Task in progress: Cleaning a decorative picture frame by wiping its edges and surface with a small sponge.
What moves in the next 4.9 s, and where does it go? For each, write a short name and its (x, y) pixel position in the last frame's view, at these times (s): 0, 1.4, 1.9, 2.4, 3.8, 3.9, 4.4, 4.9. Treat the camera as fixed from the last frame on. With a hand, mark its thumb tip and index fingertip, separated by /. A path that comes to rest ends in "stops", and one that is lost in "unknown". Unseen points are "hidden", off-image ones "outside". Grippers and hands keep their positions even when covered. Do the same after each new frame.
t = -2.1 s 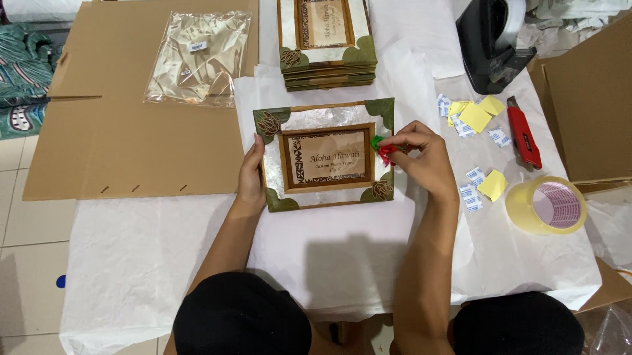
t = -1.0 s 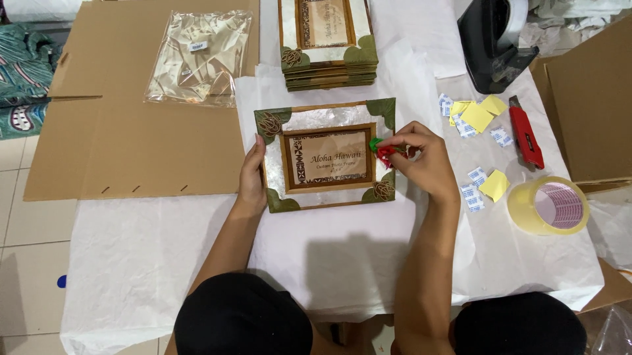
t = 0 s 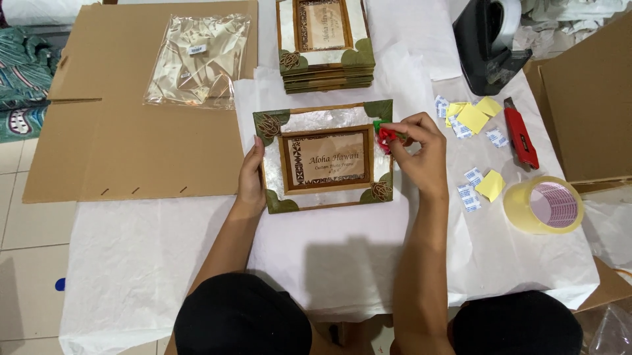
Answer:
small red and green sponge: (385, 135) (380, 147) (378, 156) (380, 172) (386, 141) (383, 138) (377, 152) (387, 142)
right hand: (392, 140)/(384, 125) (388, 150)/(380, 138) (387, 161)/(377, 150) (391, 172)/(379, 165) (394, 142)/(386, 129) (391, 142)/(383, 127) (387, 157)/(376, 146) (397, 145)/(387, 132)

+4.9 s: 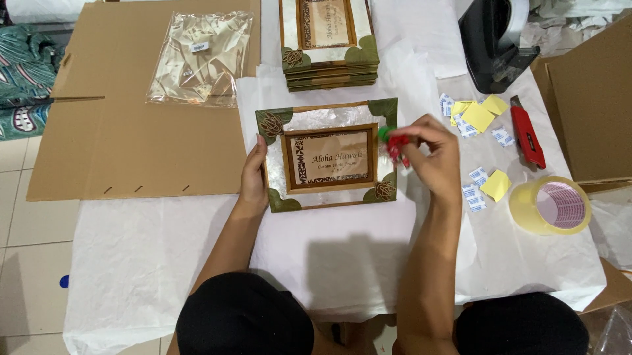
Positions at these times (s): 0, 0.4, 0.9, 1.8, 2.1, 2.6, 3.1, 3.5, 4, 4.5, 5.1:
small red and green sponge: (392, 141) (386, 136) (384, 145) (392, 124) (385, 124) (426, 109) (392, 123) (415, 116) (390, 128) (407, 120) (406, 118)
right hand: (402, 144)/(392, 131) (393, 139)/(387, 128) (394, 153)/(383, 143) (400, 126)/(395, 119) (392, 129)/(385, 123) (448, 114)/(438, 108) (384, 129)/(388, 125) (416, 120)/(419, 113) (386, 130)/(380, 125) (408, 118)/(406, 112) (404, 119)/(403, 110)

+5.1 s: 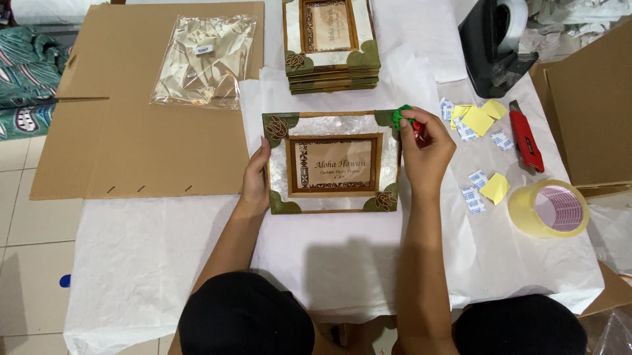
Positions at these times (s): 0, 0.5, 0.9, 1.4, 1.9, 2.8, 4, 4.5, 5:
white picture frame with green corners: (333, 164) (332, 165) (330, 169) (333, 167) (335, 166) (334, 168) (327, 179) (326, 186) (329, 186)
small red and green sponge: (407, 120) (412, 126) (408, 138) (407, 143) (411, 154) (404, 168) (387, 204) (374, 198) (378, 206)
left hand: (271, 135)/(275, 126) (271, 133)/(280, 122) (268, 143)/(273, 132) (272, 142)/(277, 133) (276, 141)/(277, 132) (276, 143)/(278, 130) (269, 144)/(274, 131) (272, 138)/(285, 146) (284, 143)/(286, 142)
right hand: (404, 121)/(404, 112) (393, 124)/(405, 117) (393, 124)/(399, 125) (398, 136)/(405, 134) (396, 165)/(404, 151) (409, 173)/(406, 156) (403, 209)/(390, 186) (379, 206)/(375, 179) (375, 216)/(374, 204)

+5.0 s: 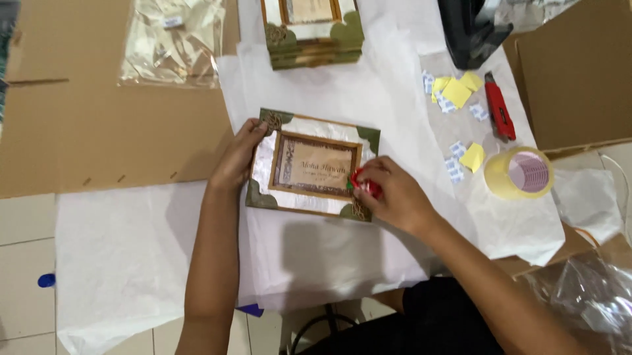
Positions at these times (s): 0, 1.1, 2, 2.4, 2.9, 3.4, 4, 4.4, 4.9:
small red and green sponge: (363, 182) (370, 171) (377, 167) (378, 167) (379, 167) (383, 175) (383, 161) (382, 182) (378, 165)
left hand: (265, 124)/(267, 123) (275, 124)/(271, 114) (277, 122)/(273, 113) (277, 121)/(272, 113) (278, 120)/(274, 111) (266, 117)/(267, 108) (262, 117)/(268, 112) stops
right hand: (361, 193)/(360, 181) (380, 170)/(374, 164) (377, 169)/(373, 165) (381, 170)/(373, 167) (379, 171)/(371, 170) (382, 180)/(372, 177) (382, 164)/(376, 158) (379, 189)/(369, 185) (377, 169)/(371, 166)

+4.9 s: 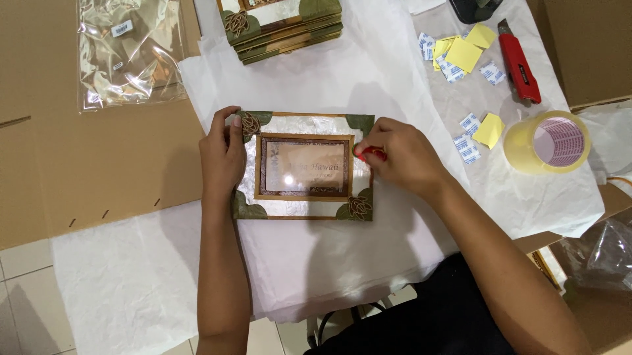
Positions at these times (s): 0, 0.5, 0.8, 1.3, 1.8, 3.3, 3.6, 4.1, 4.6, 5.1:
small red and green sponge: (369, 153) (371, 165) (367, 161) (371, 158) (366, 146) (374, 166) (371, 157) (368, 136) (369, 150) (368, 145)
left hand: (234, 120)/(241, 113) (235, 119)/(240, 114) (227, 116)/(237, 120) (233, 118)/(237, 127) (234, 119)/(238, 126) (235, 118)/(246, 120) stops
right hand: (368, 157)/(362, 154) (372, 168)/(362, 161) (369, 166)/(361, 157) (369, 163)/(360, 153) (367, 151)/(359, 142) (375, 173)/(365, 168) (371, 162)/(362, 156) (369, 141)/(362, 131) (367, 156)/(360, 146) (368, 151)/(360, 143)

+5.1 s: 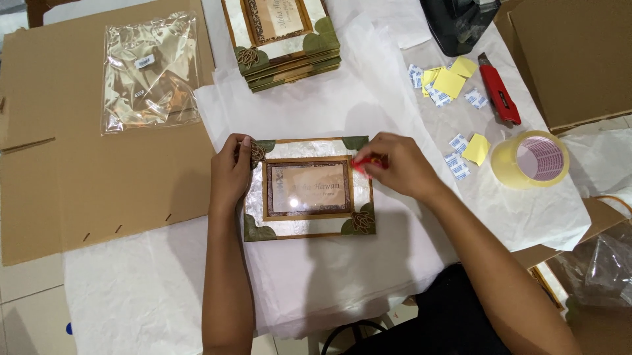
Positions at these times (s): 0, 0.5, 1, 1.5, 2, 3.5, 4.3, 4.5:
right hand: (367, 169)/(359, 162) (368, 181)/(360, 176) (367, 180)/(359, 174) (369, 176)/(363, 169) (369, 178)/(360, 173) (364, 169)/(356, 163) (365, 184)/(358, 179) (368, 171)/(362, 165)

